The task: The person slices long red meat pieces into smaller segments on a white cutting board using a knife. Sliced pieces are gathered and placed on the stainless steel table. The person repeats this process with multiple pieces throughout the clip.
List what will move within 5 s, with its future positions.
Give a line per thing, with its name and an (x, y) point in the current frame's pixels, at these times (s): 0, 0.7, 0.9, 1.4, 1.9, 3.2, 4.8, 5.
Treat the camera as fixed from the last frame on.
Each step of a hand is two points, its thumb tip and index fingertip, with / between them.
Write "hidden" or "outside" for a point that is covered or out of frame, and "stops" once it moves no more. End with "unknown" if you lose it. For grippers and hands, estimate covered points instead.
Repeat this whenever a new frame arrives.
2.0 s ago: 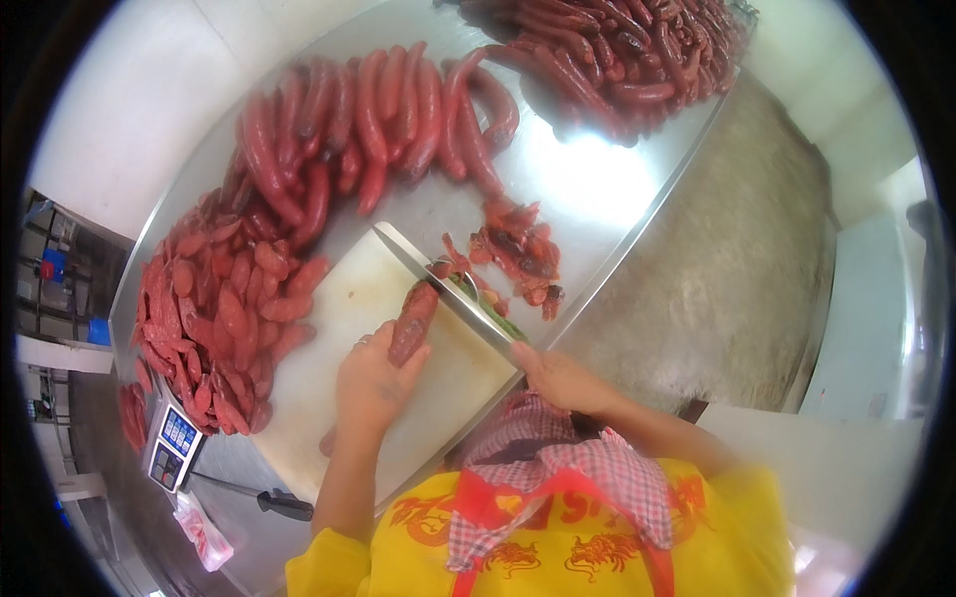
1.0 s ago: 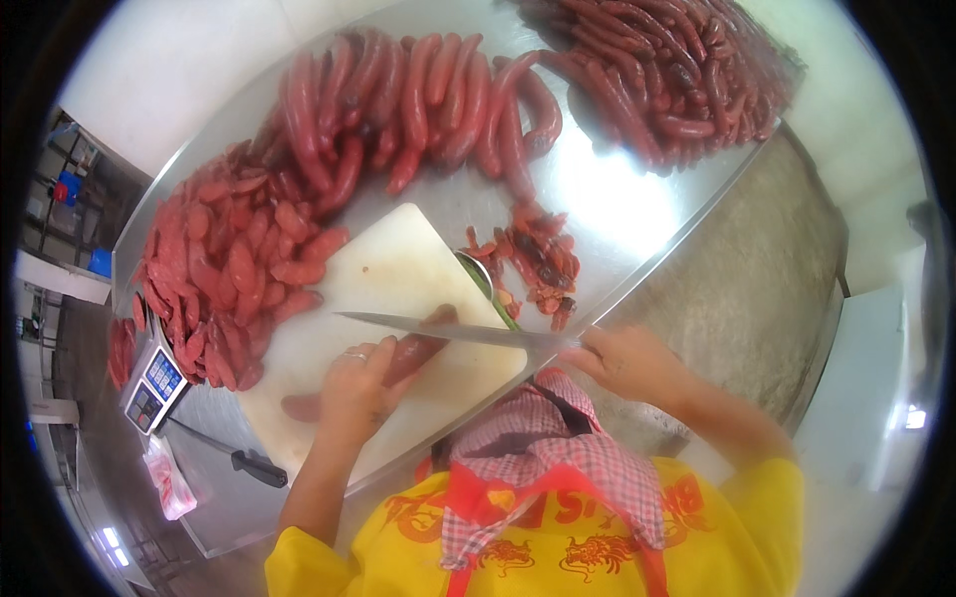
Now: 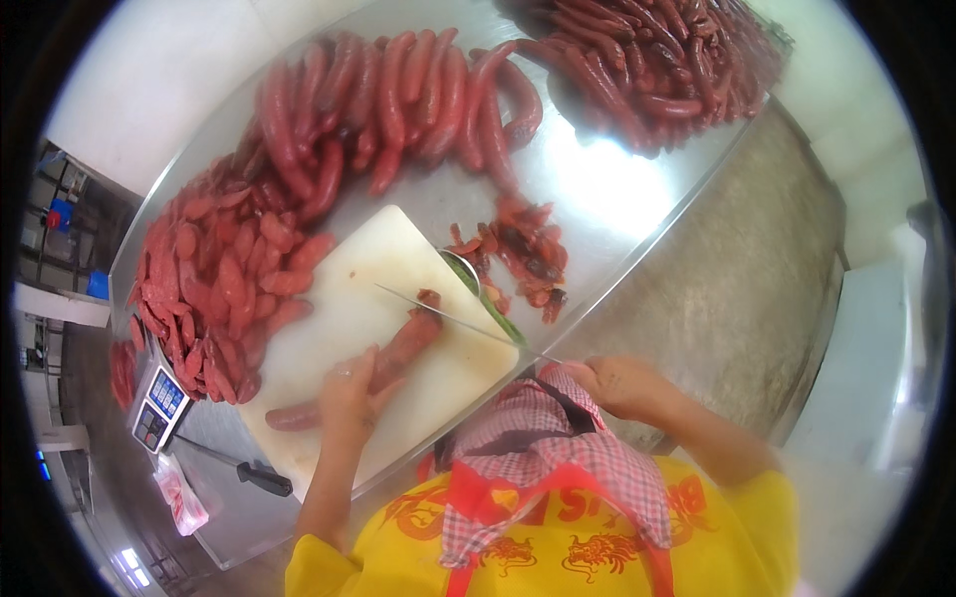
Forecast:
long kitchen knife: (481, 331) (444, 349) (462, 344) (502, 337) (520, 296) (479, 292) (407, 357) (455, 356)
long red sausage: (366, 384) (359, 401) (359, 399) (364, 388) (373, 364) (346, 366) (359, 395) (359, 395)
left hand: (401, 384)/(375, 349) (407, 394)/(386, 370) (406, 391)/(385, 369) (404, 387)/(378, 358) (436, 352)/(396, 332) (389, 370)/(375, 335) (424, 378)/(407, 379) (423, 378)/(405, 377)
right hand: (569, 366)/(588, 383) (495, 372)/(537, 353) (517, 364)/(559, 345) (597, 367)/(627, 388) (593, 337)/(606, 376) (570, 313)/(591, 330) (493, 336)/(523, 324) (551, 327)/(579, 316)

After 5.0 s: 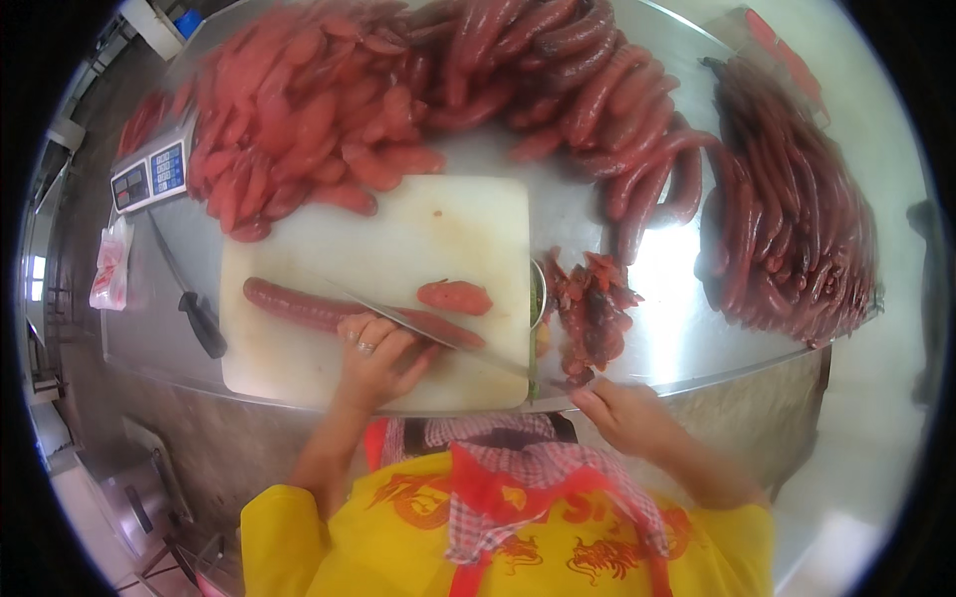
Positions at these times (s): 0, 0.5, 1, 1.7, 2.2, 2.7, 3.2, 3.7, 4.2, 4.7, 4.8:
long kitchen knife: (471, 352) (406, 309) (436, 333) (397, 324) (421, 354) (426, 368) (380, 345) (333, 310) (328, 316) (352, 353) (324, 323)
long red sausage: (358, 319) (340, 313) (327, 309) (316, 308) (305, 310) (293, 306) (283, 306) (283, 301) (276, 301) stops
left hand: (426, 348)/(415, 338) (417, 342)/(408, 334) (405, 346)/(401, 337) (378, 338)/(370, 332) (364, 342)/(355, 333) (342, 335)/(332, 325) (322, 333)/(317, 323) (315, 331)/(310, 323) (312, 330)/(303, 320) (304, 330)/(291, 317) (305, 332)/(292, 317)
right hand: (572, 399)/(593, 401) (489, 354)/(509, 358) (513, 390)/(507, 372) (463, 366)/(493, 379) (496, 406)/(523, 417) (518, 444)/(547, 446) (468, 406)/(493, 412) (395, 364)/(431, 377) (387, 369)/(423, 384) (412, 418)/(448, 434) (372, 380)/(415, 396)

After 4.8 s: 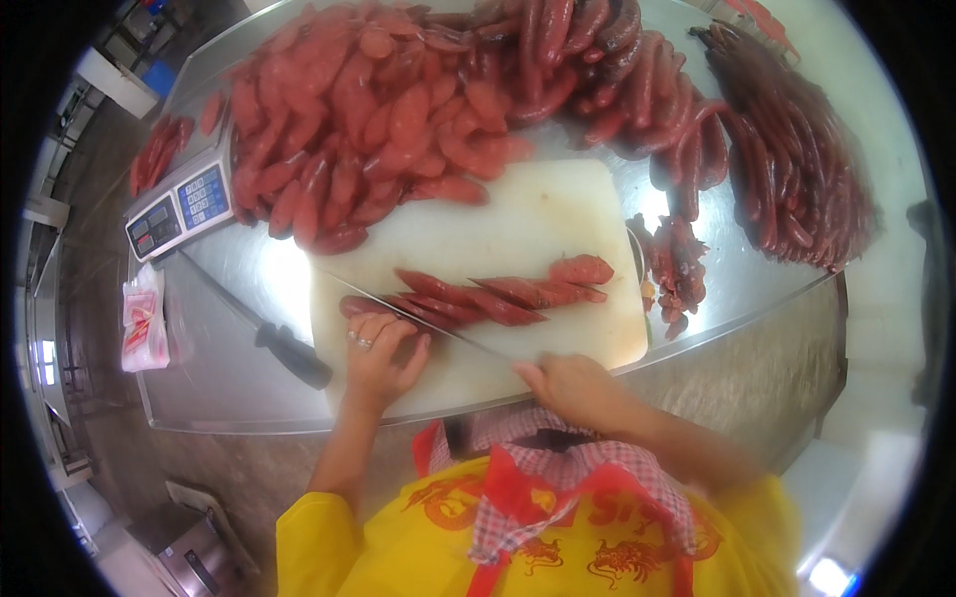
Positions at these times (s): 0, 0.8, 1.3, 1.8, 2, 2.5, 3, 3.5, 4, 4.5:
long kitchen knife: (441, 330) (544, 386) (440, 341) (429, 346) (443, 344) (624, 296) (570, 257) (540, 125) (663, 170) (645, 173)
long red sausage: (378, 316) (418, 338) (412, 342) (410, 347) (405, 341) hidden hidden hidden hidden hidden
bunch of red sausage slices: (499, 297) (499, 297) (499, 297) (499, 297) (499, 297) (476, 266) (451, 215) (367, 95) hidden hidden
left hand: (420, 343)/(409, 329) (441, 357)/(435, 341) (428, 356)/(420, 347) (429, 358)/(420, 348) (425, 352)/(410, 345) (468, 256)/(426, 238) (479, 192)/(409, 165) (346, 49)/(301, 32) (438, 34)/(441, 30) (424, 65)/(429, 54)
right hand: (513, 372)/(545, 380) (639, 434)/(666, 440) (530, 381)/(556, 380) (512, 378)/(542, 385) (528, 368)/(554, 378) (673, 334)/(670, 387) (611, 258)/(629, 321) (599, 164)/(600, 230) (701, 248)/(666, 296) (684, 249)/(651, 301)

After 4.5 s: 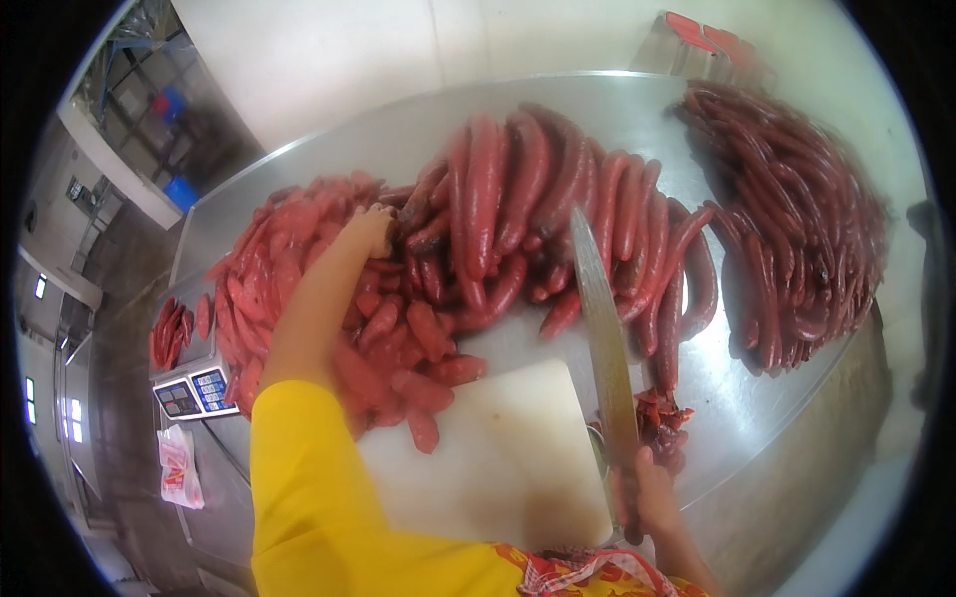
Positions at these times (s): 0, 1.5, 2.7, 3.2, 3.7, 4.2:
long kitchen knife: (609, 358) (581, 443) (595, 534) (584, 508) (648, 509) (643, 502)
long red sausage: (397, 224) (484, 524) (497, 515) (486, 511) (491, 525) (487, 525)
left hand: (391, 244)/(395, 229) (485, 545)/(475, 514) (549, 501)/(534, 478) (542, 500)/(525, 469) (545, 523)/(536, 508) (539, 526)/(534, 522)
right hand: (648, 442)/(614, 491) (662, 521)/(650, 534) (632, 593)/(643, 590) (625, 573)/(617, 583) (671, 538)/(671, 540) (724, 505)/(742, 493)

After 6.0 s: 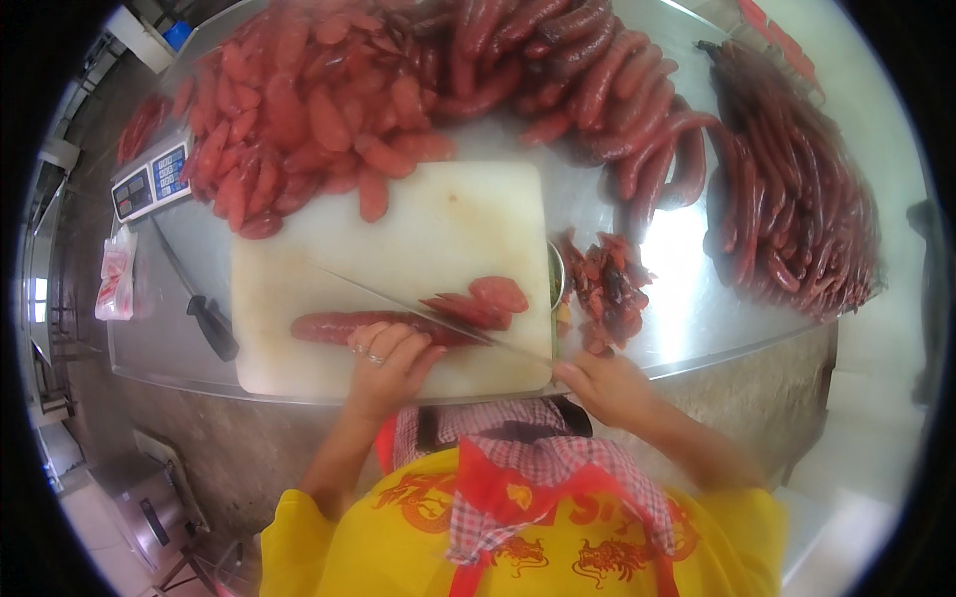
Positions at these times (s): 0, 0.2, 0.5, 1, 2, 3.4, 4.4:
long kitchen knife: (456, 330) (527, 376) (404, 315) (476, 357) (398, 334) (449, 378) (337, 325)
long red sausage: (381, 330) (374, 329) (369, 330) (356, 330) (336, 330) (321, 331) (312, 332)
left hand: (435, 351)/(429, 339) (432, 350)/(428, 336) (435, 354)/(427, 346) (417, 350)/(406, 340) (369, 347)/(360, 339) (351, 349)/(341, 336) (332, 349)/(319, 339)
right hand: (551, 370)/(571, 376) (618, 426)/(640, 431) (488, 350)/(515, 357) (562, 399)/(585, 407) (483, 381)/(512, 377) (543, 433)/(577, 436) (411, 359)/(421, 357)

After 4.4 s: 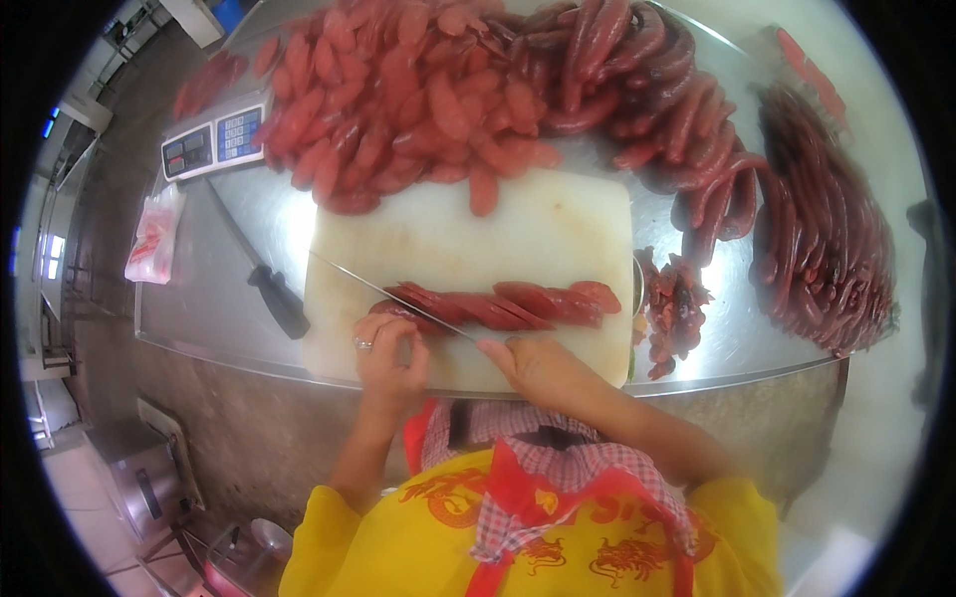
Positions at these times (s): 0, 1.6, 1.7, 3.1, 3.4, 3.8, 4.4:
long kitchen knife: (421, 313) (594, 334) (591, 321) (708, 268) (710, 266) (699, 264) (696, 261)
bunch of red sausage slices: (515, 306) (509, 253) (505, 241) hidden hidden hidden hidden
left hand: (417, 338)/(409, 325) (573, 289)/(522, 230) (566, 272)/(512, 213) (506, 27)/(507, 27) (504, 29)/(505, 24) (505, 23)/(505, 20) outside/(582, 1)
right hand: (498, 354)/(501, 353) (636, 349)/(636, 401) (634, 332)/(632, 386) (702, 353)/(661, 376) (705, 343)/(666, 363) (701, 340)/(655, 368) (701, 339)/(649, 369)

